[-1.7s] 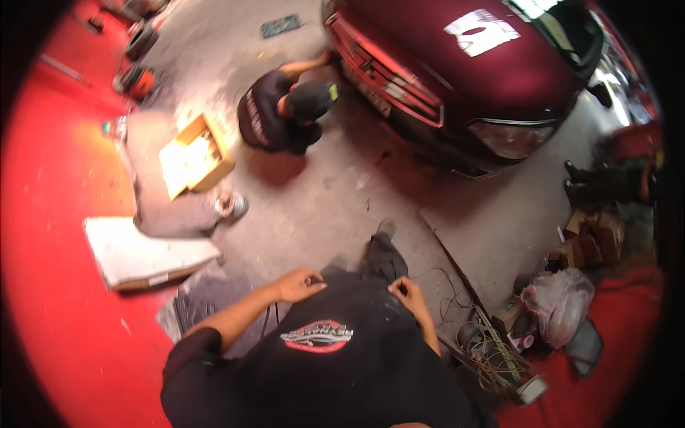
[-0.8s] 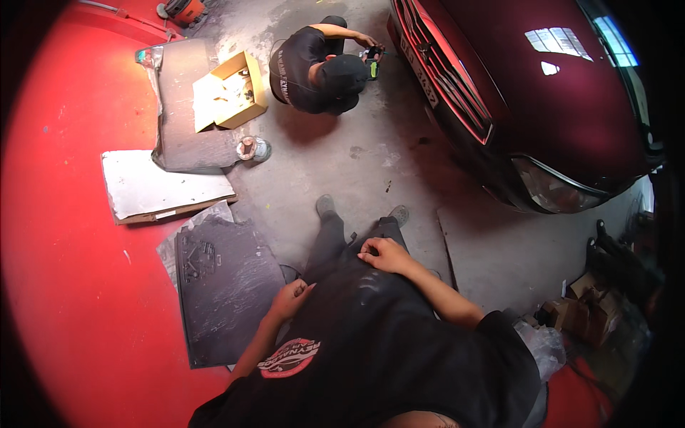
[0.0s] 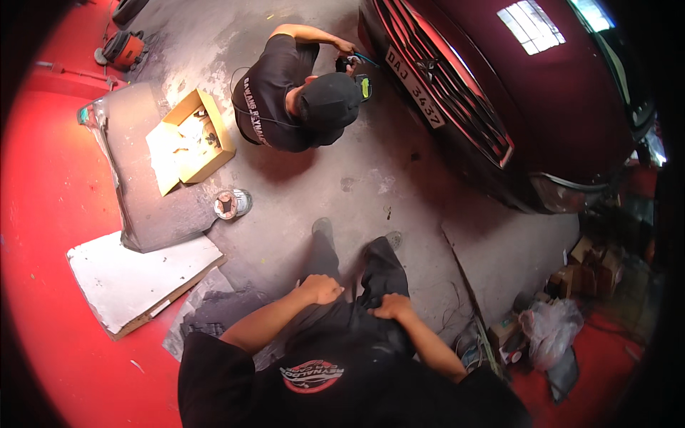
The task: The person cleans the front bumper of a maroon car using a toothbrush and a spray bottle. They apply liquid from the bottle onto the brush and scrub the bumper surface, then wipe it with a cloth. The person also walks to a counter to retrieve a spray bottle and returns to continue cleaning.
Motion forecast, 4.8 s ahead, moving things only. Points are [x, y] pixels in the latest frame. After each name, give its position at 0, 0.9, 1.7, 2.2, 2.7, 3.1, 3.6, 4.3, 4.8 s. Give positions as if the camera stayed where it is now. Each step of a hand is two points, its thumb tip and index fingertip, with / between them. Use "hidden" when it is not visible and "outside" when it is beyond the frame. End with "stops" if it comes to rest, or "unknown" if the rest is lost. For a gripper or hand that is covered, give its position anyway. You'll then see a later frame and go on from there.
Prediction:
left hand: [340, 291]/[332, 294] [401, 208]/[400, 202] [394, 195]/[393, 189] [395, 197]/[394, 191] [395, 196]/[394, 189] [395, 196]/[395, 190] [396, 196]/[394, 190] [392, 195]/[391, 188] [389, 192]/[388, 185]
right hand: [370, 313]/[385, 304] [404, 230]/[411, 217] [387, 230]/[384, 218] [394, 235]/[378, 226] [390, 237]/[376, 231] [392, 237]/[381, 230] [396, 237]/[384, 229] [406, 242]/[394, 229] [407, 230]/[403, 229]

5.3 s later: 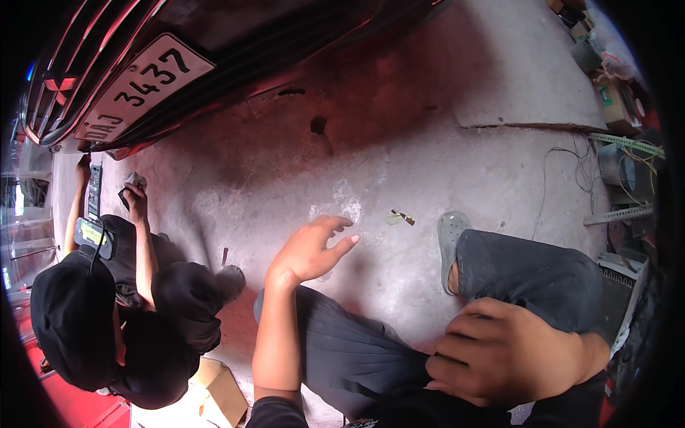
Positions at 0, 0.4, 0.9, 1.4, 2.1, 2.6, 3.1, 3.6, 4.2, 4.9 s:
left hand: [355, 238]/[347, 225] [364, 241]/[354, 225] [367, 244]/[356, 226] [363, 239]/[355, 223] [368, 230]/[356, 215] [414, 322]/[402, 313] outside outside outside [113, 396]/[116, 393]
right hand: [440, 385]/[443, 369] [453, 374]/[439, 340] [467, 363]/[453, 327] [476, 357]/[459, 348] [442, 337]/[427, 334] [412, 256]/[403, 244] [506, 341]/[505, 332] outside [148, 371]/[155, 374] [138, 359]/[141, 361]

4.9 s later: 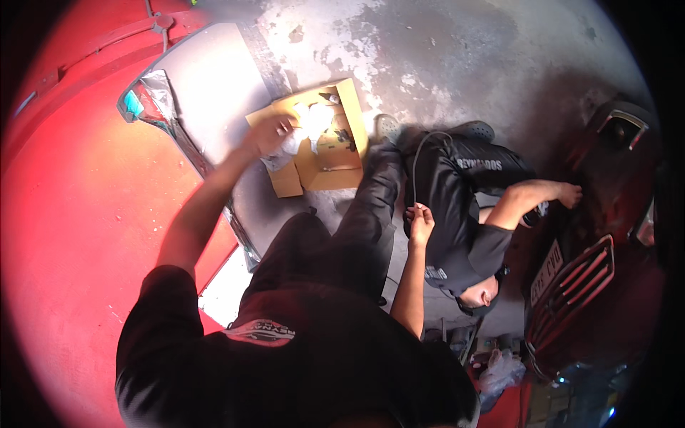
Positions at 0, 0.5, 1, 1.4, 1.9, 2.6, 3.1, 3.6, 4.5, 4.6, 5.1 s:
purple toothbrush: hidden hidden hidden hidden [315, 141] [328, 290] [418, 317] [426, 342] [514, 257] [520, 243] [534, 238]
small black bottle with white label: [331, 98] [331, 98] [331, 100] [344, 100] [332, 113] hidden hidden hidden hidden hidden hidden
left hand: [285, 134]/[287, 126] [301, 149]/[300, 145] [338, 115]/[334, 108] [334, 121]/[334, 117] [303, 152]/[305, 149] [318, 267]/[318, 265] [327, 285]/[318, 281] [376, 347]/[373, 345] [486, 300]/[485, 293] [488, 295]/[487, 286] [507, 271]/[509, 257]
right hand: [419, 205]/[416, 203] [375, 145]/[374, 143] [331, 110]/[338, 103] [344, 115]/[351, 105] [321, 145]/[332, 121] [331, 299]/[338, 292] [408, 323]/[413, 318] [428, 348]/[425, 344] [511, 263]/[510, 258] [516, 248]/[514, 242] [530, 244]/[532, 239]

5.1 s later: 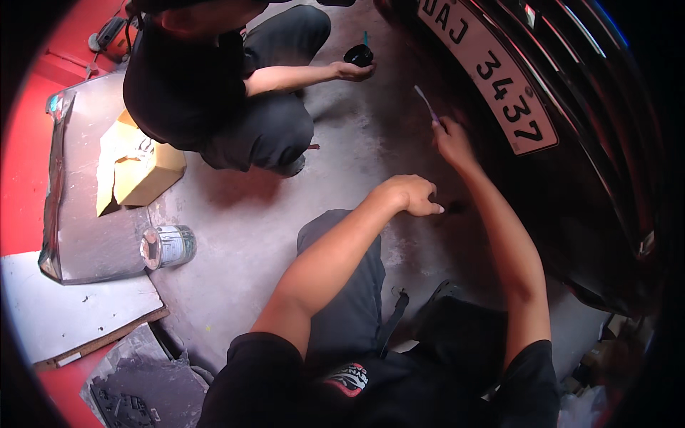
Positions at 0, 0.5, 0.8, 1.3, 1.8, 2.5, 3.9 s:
purple toothbrush: [430, 110] [426, 128] [422, 120] [391, 123] [391, 109] [406, 115] [510, 293]
left hand: [440, 211]/[428, 194] [436, 201]/[437, 192] [421, 175]/[410, 169] [375, 142]/[349, 98] [382, 128]/[360, 104] [390, 133]/[360, 92] [422, 294]/[422, 271]
right hand: [434, 122]/[434, 124] [439, 141]/[438, 131] [435, 134]/[433, 125] [416, 135]/[405, 124] [409, 124]/[402, 117] [420, 124]/[415, 125] [507, 301]/[510, 286]

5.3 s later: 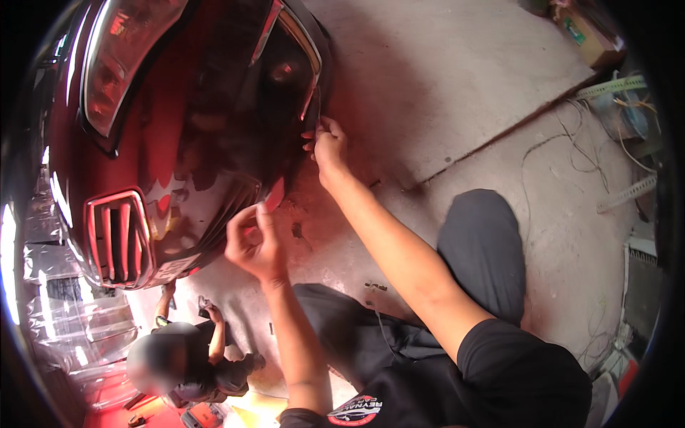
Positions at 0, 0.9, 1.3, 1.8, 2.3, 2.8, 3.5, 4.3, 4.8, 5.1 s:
purple toothbrush: [318, 118] [301, 124] [292, 129] [277, 139] [277, 119] [290, 127] [288, 116] [285, 131] [261, 123] [263, 117]
left hand: [260, 206]/[255, 207] [322, 242]/[310, 237] [306, 262]/[297, 259] [315, 274]/[305, 269] [319, 286]/[307, 280] [318, 282]/[305, 274] stops
right hand: [320, 126]/[314, 118] [314, 141]/[306, 131] [301, 151]/[295, 136] [287, 161]/[284, 148] [279, 139]/[279, 129] [296, 150]/[297, 135] [306, 132]/[299, 121] [292, 151]/[289, 143] [263, 150]/[267, 134] [264, 139]/[268, 127]

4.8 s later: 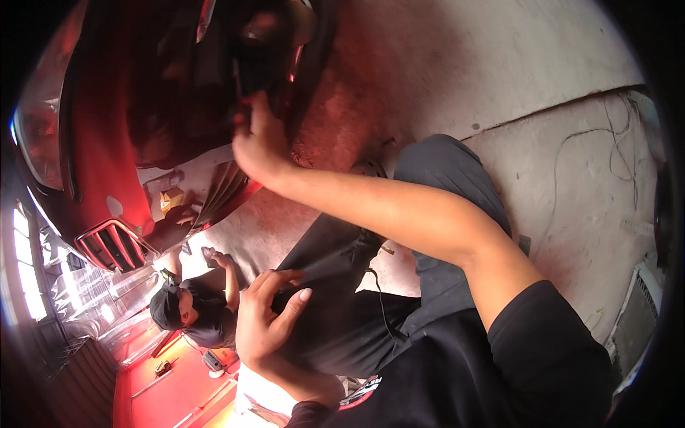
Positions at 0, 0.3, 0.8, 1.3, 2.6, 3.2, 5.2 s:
purple toothbrush: [239, 91] [239, 86] [242, 84] [232, 78] [248, 76] [290, 71] [320, 32]
left hand: [310, 293]/[297, 277] [309, 290]/[296, 275] [312, 291]/[299, 274] [306, 294]/[294, 279] [313, 295]/[299, 278] [318, 295]/[303, 277] [330, 310]/[311, 289]
right hand: [244, 124]/[248, 104] [242, 114]/[246, 98] [251, 112]/[252, 98] [237, 112]/[242, 97] [262, 113]/[259, 87] [306, 104]/[301, 78] [360, 30]/[331, 24]

